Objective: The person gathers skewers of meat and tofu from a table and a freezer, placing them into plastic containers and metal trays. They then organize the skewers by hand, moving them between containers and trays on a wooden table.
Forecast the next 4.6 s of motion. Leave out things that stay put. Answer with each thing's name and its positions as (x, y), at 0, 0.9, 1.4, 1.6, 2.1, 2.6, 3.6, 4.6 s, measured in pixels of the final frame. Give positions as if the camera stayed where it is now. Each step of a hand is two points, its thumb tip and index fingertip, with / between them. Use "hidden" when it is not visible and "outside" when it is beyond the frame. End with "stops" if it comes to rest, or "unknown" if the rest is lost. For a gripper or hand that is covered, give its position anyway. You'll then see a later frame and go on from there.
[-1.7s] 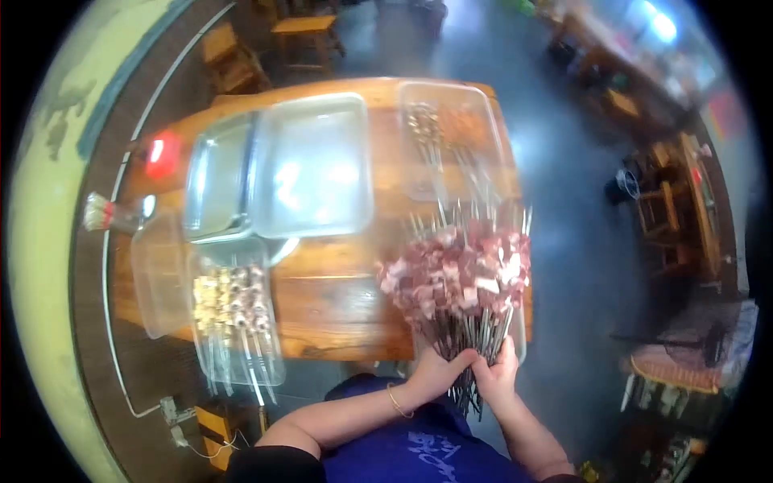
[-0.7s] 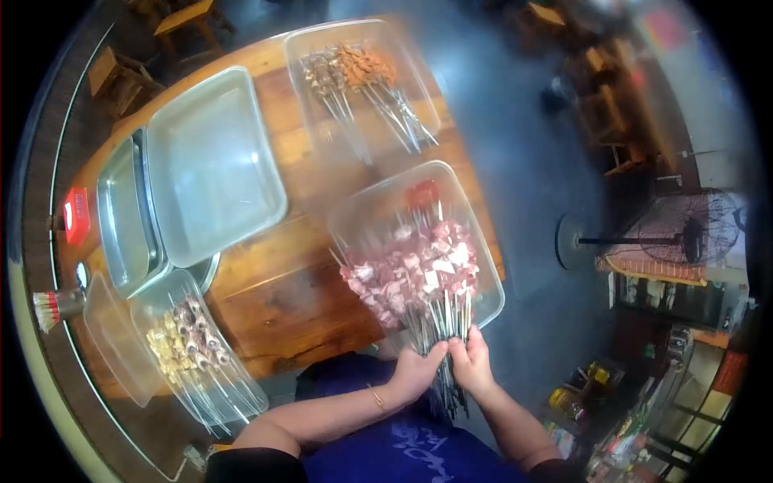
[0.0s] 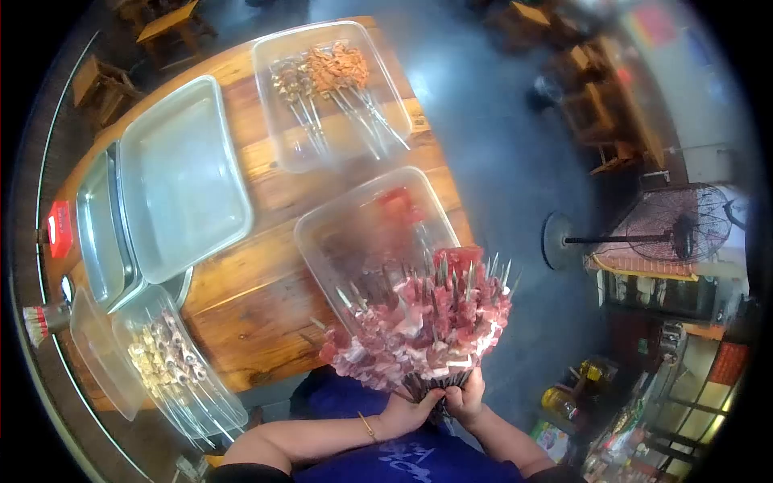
bunch of raw meat skewers: (423, 341) (400, 327) (418, 343) (387, 313) (166, 170) (172, 192) stops
clear plastic container with red meat juice: (380, 248) (380, 248) (380, 248) (380, 248) (380, 248) (380, 248) (378, 333) (107, 351)
left hand: (438, 390)/(441, 376) (435, 381)/(438, 373) (437, 396)/(439, 381) (421, 382)/(420, 363) (190, 217)/(195, 202) (167, 225)/(170, 210) (327, 412)/(313, 380) (134, 369)/(132, 375)
right hand: (449, 382)/(461, 351) (443, 366)/(443, 344) (446, 386)/(456, 354) (427, 369)/(446, 327) (196, 202)/(212, 202) (240, 213)/(260, 175) (468, 380)/(454, 371) (332, 448)/(325, 436)

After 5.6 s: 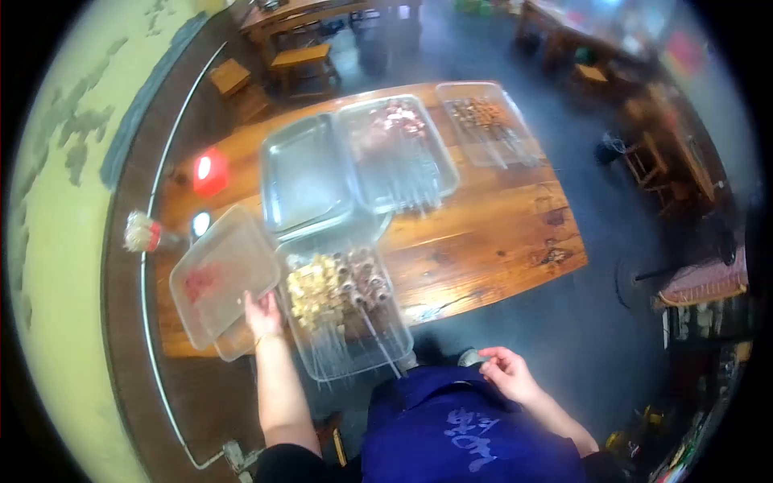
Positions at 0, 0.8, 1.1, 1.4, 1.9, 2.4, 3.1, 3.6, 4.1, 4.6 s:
bunch of raw meat skewers: (401, 147) (401, 147) (399, 150) (406, 146) (393, 157) (432, 124) (484, 111) stops
clean clear plastic container: (397, 153) (387, 158) (394, 157) (403, 150) (393, 163) (428, 125) (480, 110) stops
rectangular metal tray: (397, 156) (386, 162) (393, 161) (400, 155) (390, 169) (393, 160) (397, 147) (380, 153) (387, 145) hidden
left hand: (247, 291)/(251, 286) (343, 219)/(326, 210) (356, 233)/(339, 221) (363, 215)/(352, 208) (338, 224)/(336, 221) (350, 160)/(350, 164) (400, 211)/(393, 217) (375, 226)/(365, 221) (387, 216)/(375, 206) (546, 303)/(560, 270)
right hand: (484, 367)/(480, 356) (421, 169)/(426, 150) (430, 164)/(431, 151) (438, 156)/(439, 148) (422, 163)/(427, 161) (458, 167)/(444, 176) (480, 151)/(480, 154) (498, 187)/(493, 190) (558, 384)/(557, 388) (533, 424)/(529, 426)

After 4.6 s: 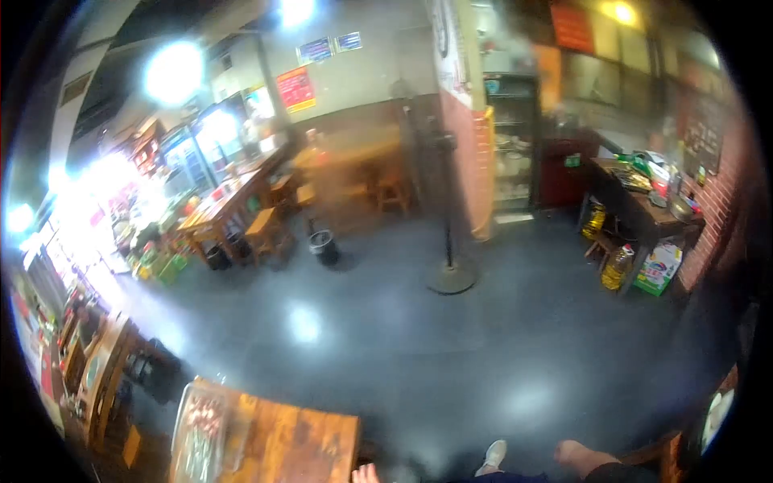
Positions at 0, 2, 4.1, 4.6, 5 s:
left hand: outside/(362, 467) (454, 216)/(443, 220) unknown
right hand: (553, 460)/(556, 458) (561, 200)/(560, 201) unknown

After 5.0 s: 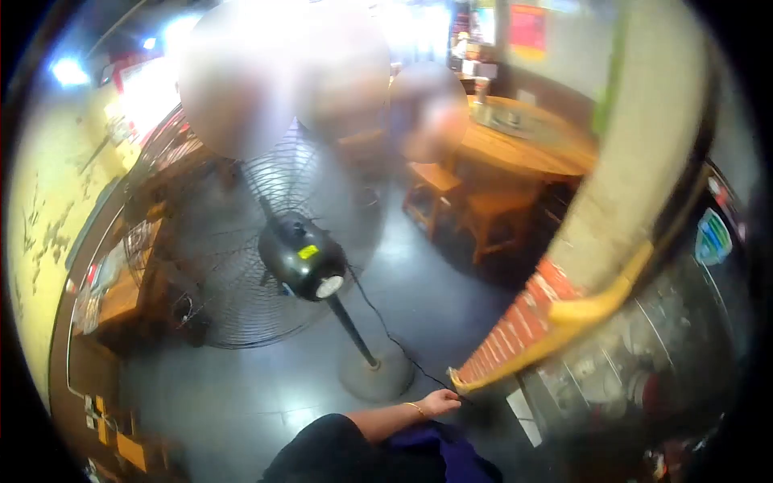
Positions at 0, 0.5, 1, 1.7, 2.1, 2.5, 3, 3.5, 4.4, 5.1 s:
left hand: (459, 402)/(456, 397) (539, 481)/(545, 467) unknown
right hand: outside/(553, 479) outside unknown

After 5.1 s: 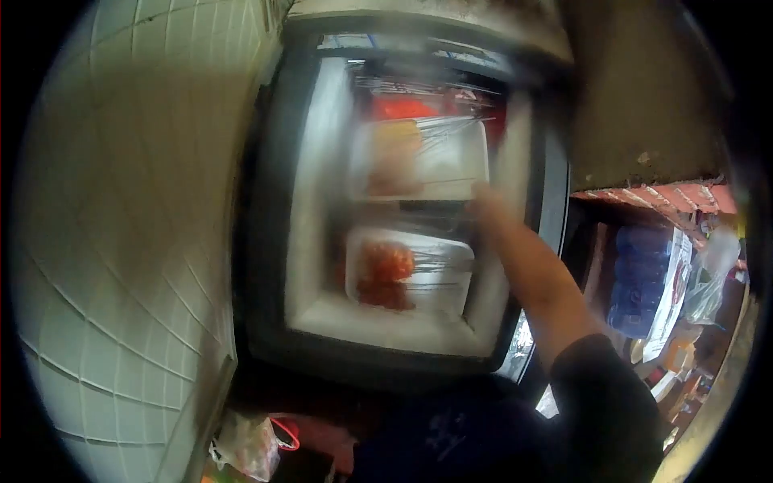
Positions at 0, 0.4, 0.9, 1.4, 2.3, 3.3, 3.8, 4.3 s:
chest freezer lid: hidden hidden (141, 105) (221, 193) stops
white tray of sausage skewers: hidden hidden (563, 365) (586, 391) (620, 336) stops
clear plastic container of tofu skewers: hidden hidden (465, 167) (409, 163) (414, 156) (590, 224) (608, 380) (620, 397)

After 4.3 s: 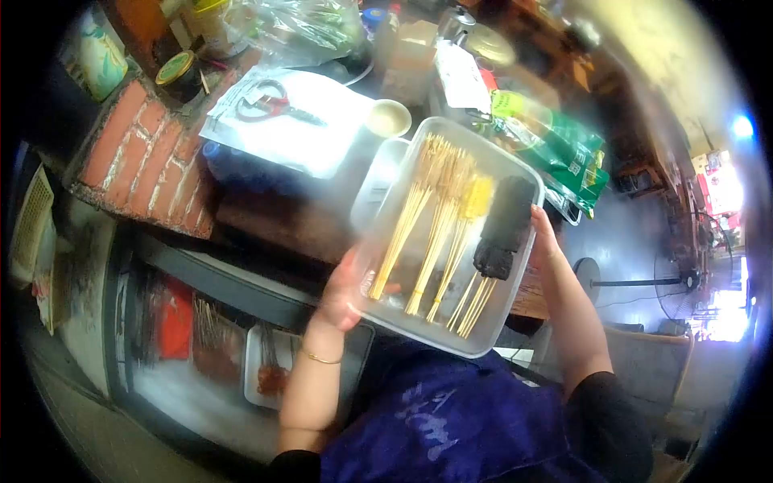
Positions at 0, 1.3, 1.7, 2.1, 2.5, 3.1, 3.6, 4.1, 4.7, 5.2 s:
clear plastic container of tofu skewers: (447, 235) (423, 220) (424, 254) stops
white tray of marinated meat skewers: (273, 367) (273, 367) (273, 367) (273, 367) (323, 366) (279, 394) (252, 339) (413, 256) (452, 206) (451, 211)
left hand: (353, 263)/(377, 234) (277, 396)/(273, 388) (286, 426)/(274, 420) (292, 466)/(265, 476) (289, 453)/(257, 464) (284, 451)/(254, 462) (243, 407)/(247, 380) (281, 302)/(315, 271) (368, 208)/(366, 197) (366, 210)/(366, 199)
right hand: (532, 205)/(506, 205) (431, 198)/(434, 184) (450, 187)/(451, 172) (337, 368)/(319, 343) (356, 324)/(351, 309) (315, 353)/(302, 340) (387, 300)/(374, 286) (501, 276)/(485, 258) (533, 235)/(532, 224) (485, 210)/(477, 186)

